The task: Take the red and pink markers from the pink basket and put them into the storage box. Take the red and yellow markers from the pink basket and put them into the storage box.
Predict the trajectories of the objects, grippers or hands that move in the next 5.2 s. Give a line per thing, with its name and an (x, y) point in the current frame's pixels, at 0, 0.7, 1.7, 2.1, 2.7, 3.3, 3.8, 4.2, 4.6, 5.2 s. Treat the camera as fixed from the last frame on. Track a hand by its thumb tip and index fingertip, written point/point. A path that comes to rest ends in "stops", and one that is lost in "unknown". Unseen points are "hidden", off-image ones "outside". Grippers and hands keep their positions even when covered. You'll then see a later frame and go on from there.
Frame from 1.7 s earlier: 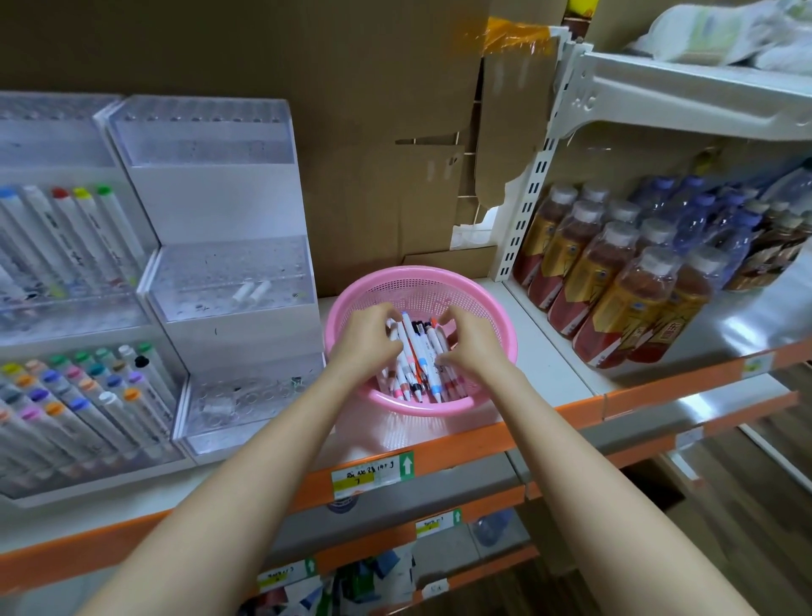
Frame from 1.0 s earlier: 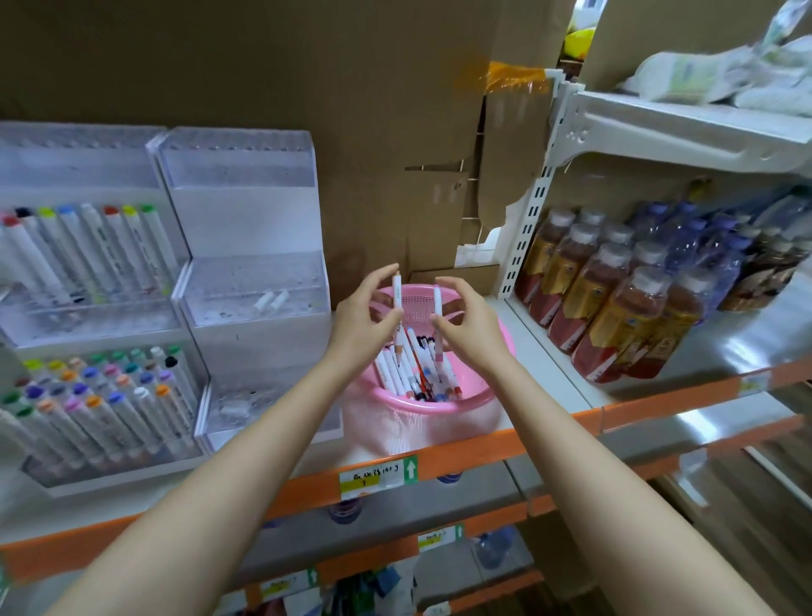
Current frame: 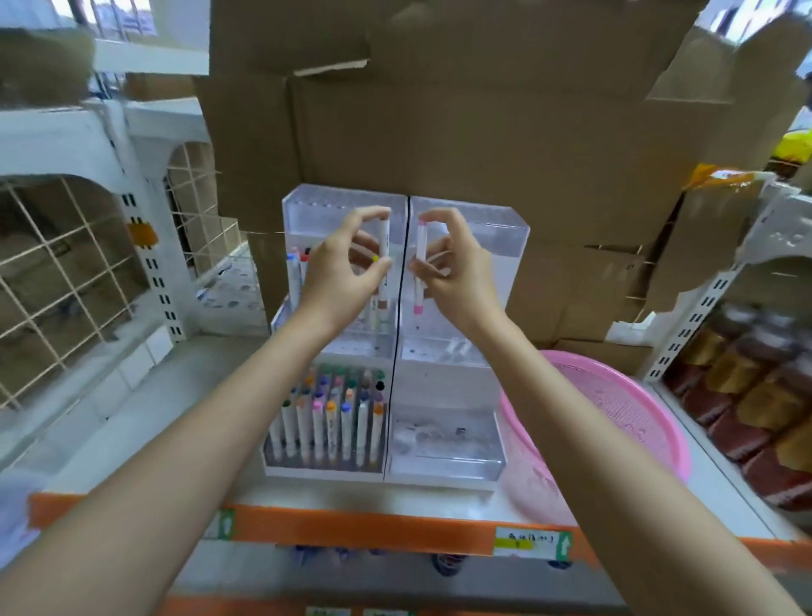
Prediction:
white marker with tan band: (383, 268) (318, 248) (317, 270) (319, 280) (319, 291) stops
white marker with pink cap: (420, 268) (344, 251) (338, 268) (338, 269) (335, 272) (334, 277) (334, 290) stops
left hand: (392, 253)/(388, 208) (327, 239)/(325, 198) (326, 261)/(321, 226) (323, 268)/(321, 241) (322, 282)/(315, 262) (308, 284)/(319, 255) (306, 286)/(322, 253) (304, 288)/(321, 253) (317, 290)/(325, 251) (499, 363)/(499, 331)
right hand: (413, 259)/(422, 224) (334, 237)/(348, 213) (327, 246)/(345, 229) (333, 246)/(346, 231) (330, 246)/(341, 229) (331, 264)/(335, 240) (330, 280)/(334, 262) (334, 266)/(336, 258) (336, 279)/(339, 246) (510, 348)/(510, 311)

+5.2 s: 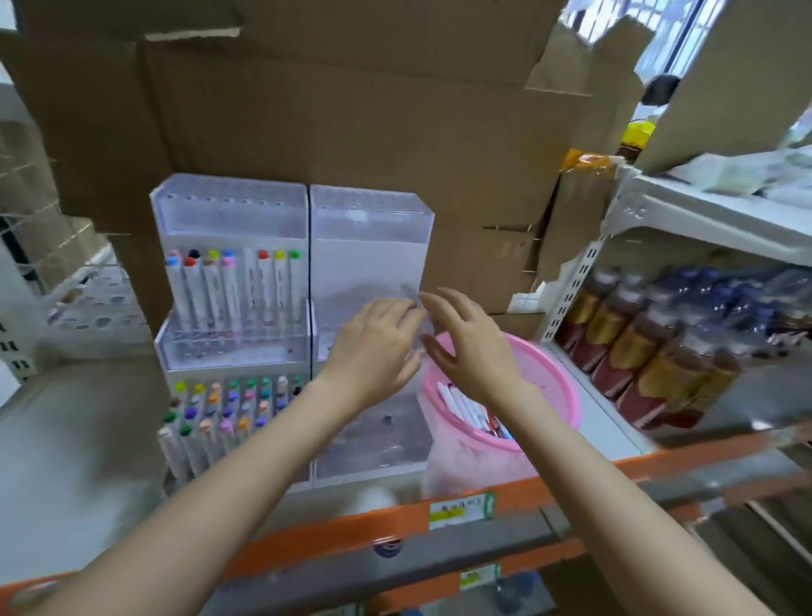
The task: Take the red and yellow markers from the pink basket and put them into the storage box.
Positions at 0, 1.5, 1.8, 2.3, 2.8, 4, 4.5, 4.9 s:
white marker with coral red cap: hidden hidden hidden (473, 401) (470, 388) (398, 303) (233, 254) (228, 243)
white marker with brown cap: hidden hidden (507, 393) (509, 392) (506, 398) (438, 301) (293, 253) (267, 241)
left hand: (417, 350)/(414, 318) (483, 418)/(475, 401) (488, 413)/(479, 400) (480, 411)/(474, 405) (471, 387)/(465, 359) (409, 292)/(405, 252) (245, 240)/(227, 196) (243, 230)/(224, 188)
right hand: (426, 334)/(423, 297) (497, 402)/(502, 398) (505, 391)/(518, 394) (503, 394)/(523, 394) (509, 406)/(514, 398) (437, 301)/(437, 251) (290, 253)/(295, 195) (256, 237)/(269, 185)

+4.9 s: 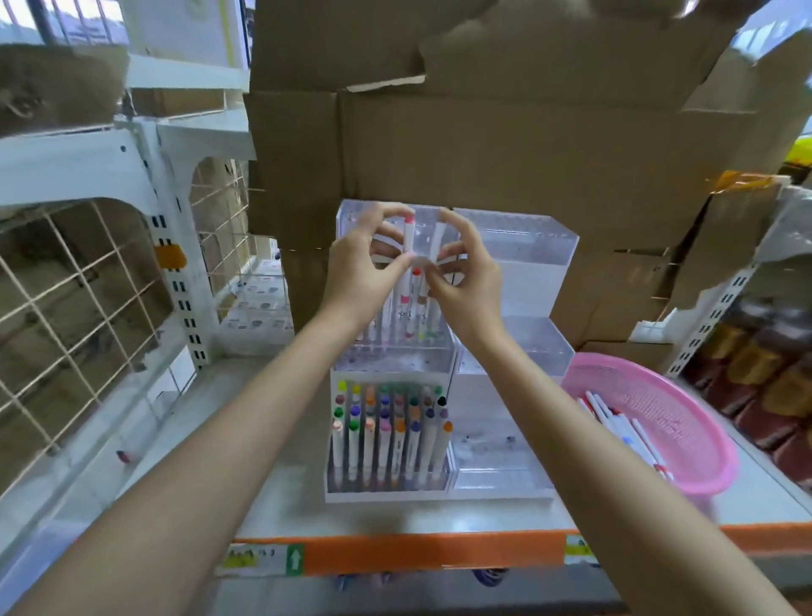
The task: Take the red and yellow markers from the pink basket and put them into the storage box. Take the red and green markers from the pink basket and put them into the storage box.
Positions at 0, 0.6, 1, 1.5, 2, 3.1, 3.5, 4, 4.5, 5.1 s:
white marker with coral red cap: (407, 262) (398, 275) (401, 287) (401, 304) stops
white marker with brown cap: (431, 260) (419, 267) (420, 269) (421, 274) (424, 279) (415, 303) stops
left hand: (420, 250)/(410, 213) (410, 257)/(405, 232) (410, 271)/(403, 249) (407, 294)/(399, 277) (403, 298)/(399, 278) (385, 302)/(398, 268) (384, 303)/(400, 268) (382, 306)/(400, 268) (393, 305)/(405, 265) (533, 349)/(537, 309)
right hand: (422, 257)/(440, 210) (413, 261)/(429, 223) (417, 269)/(426, 227) (418, 272)/(426, 230) (419, 276)/(429, 239) (416, 299)/(419, 269) (417, 305)/(417, 277) (420, 287)/(414, 274) (412, 299)/(415, 271) (541, 348)/(545, 311)

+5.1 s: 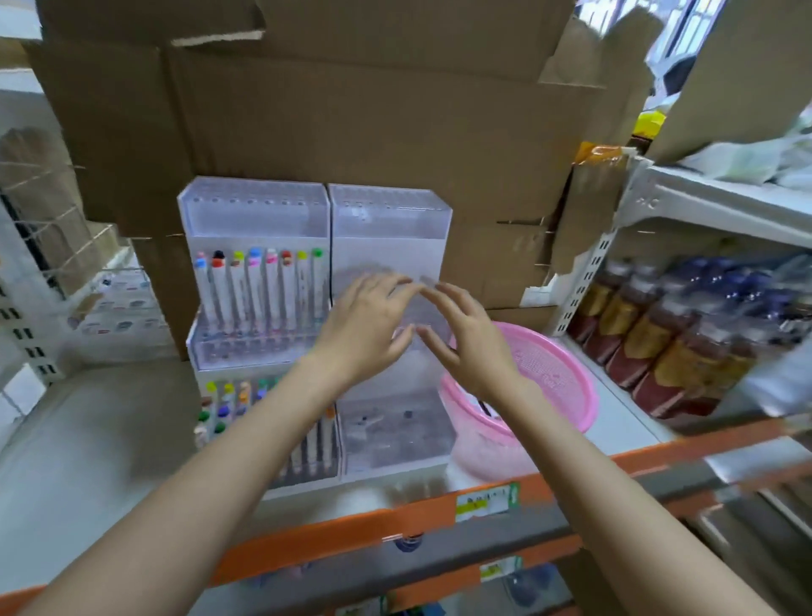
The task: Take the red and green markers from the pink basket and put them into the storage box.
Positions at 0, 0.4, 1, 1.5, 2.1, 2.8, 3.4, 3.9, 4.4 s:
white marker with dark red cap: hidden hidden hidden hidden (485, 380) (493, 377) (500, 321) (397, 272) (297, 241)
white marker with bright red cap: hidden hidden hidden hidden (518, 390) (519, 366) (511, 318) (424, 270) (331, 248)
left hand: (412, 325)/(415, 284) (507, 359)/(504, 337) (493, 396)/(483, 376) (491, 390)/(492, 381) (491, 383)/(488, 361) (500, 370)/(500, 340) (503, 307)/(507, 271) (404, 258)/(399, 218) (307, 226)/(296, 179)
right hand: (419, 324)/(423, 286) (512, 363)/(509, 338) (513, 382)/(503, 374) (517, 394)/(512, 371) (511, 379)/(517, 372) (517, 371)/(513, 331) (506, 321)/(510, 276) (418, 276)/(422, 223) (321, 252)/(330, 198)

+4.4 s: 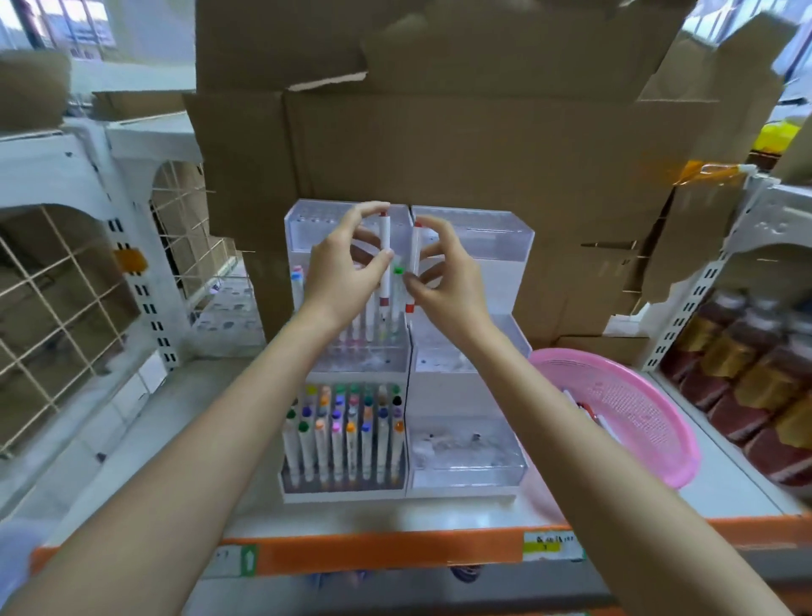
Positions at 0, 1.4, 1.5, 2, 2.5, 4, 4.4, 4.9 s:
white marker with dark red cap: (384, 259) (383, 287) (382, 288) (382, 292) (383, 303) stops
white marker with bright red cap: (414, 267) (404, 277) (404, 277) (403, 281) (403, 282) (399, 299) (397, 304) (396, 308)
left hand: (394, 246)/(388, 203) (392, 260)/(386, 246) (389, 256)/(382, 245) (390, 254)/(384, 246) (391, 279)/(382, 270) (366, 296)/(380, 271) stops
right hand: (405, 270)/(417, 220) (400, 271)/(410, 236) (398, 270)/(409, 237) (397, 274)/(408, 241) (393, 276)/(408, 243) (394, 287)/(402, 266) (398, 296)/(399, 272) (397, 295)/(402, 287)

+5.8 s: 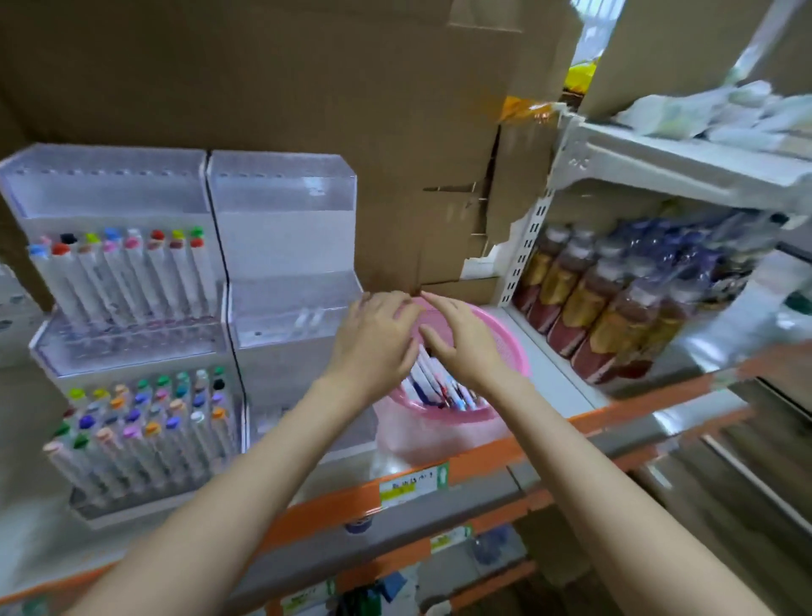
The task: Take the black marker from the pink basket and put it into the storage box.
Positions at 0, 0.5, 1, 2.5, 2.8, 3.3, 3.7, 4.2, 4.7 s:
white marker with black cap: hidden hidden hidden (431, 374) (428, 353) (435, 320) (355, 309) (89, 268) outside
white marker with rose pink cap: hidden hidden hidden (451, 374) (451, 357) (444, 324) (373, 301) (173, 261) (38, 238)
left hand: (413, 341)/(411, 319) (431, 362)/(429, 347) (434, 371)/(427, 368) (434, 385)/(426, 383) (428, 355)/(427, 332) (443, 327)/(440, 290) (364, 303)/(355, 255) (102, 267)/(62, 201) (5, 240)/outside
right hand: (422, 327)/(423, 293) (448, 370)/(445, 349) (454, 366)/(442, 347) (452, 373)/(451, 368) (450, 356)/(447, 330) (437, 324)/(438, 289) (366, 297)/(366, 254) (153, 252)/(155, 201) (10, 225)/(17, 172)

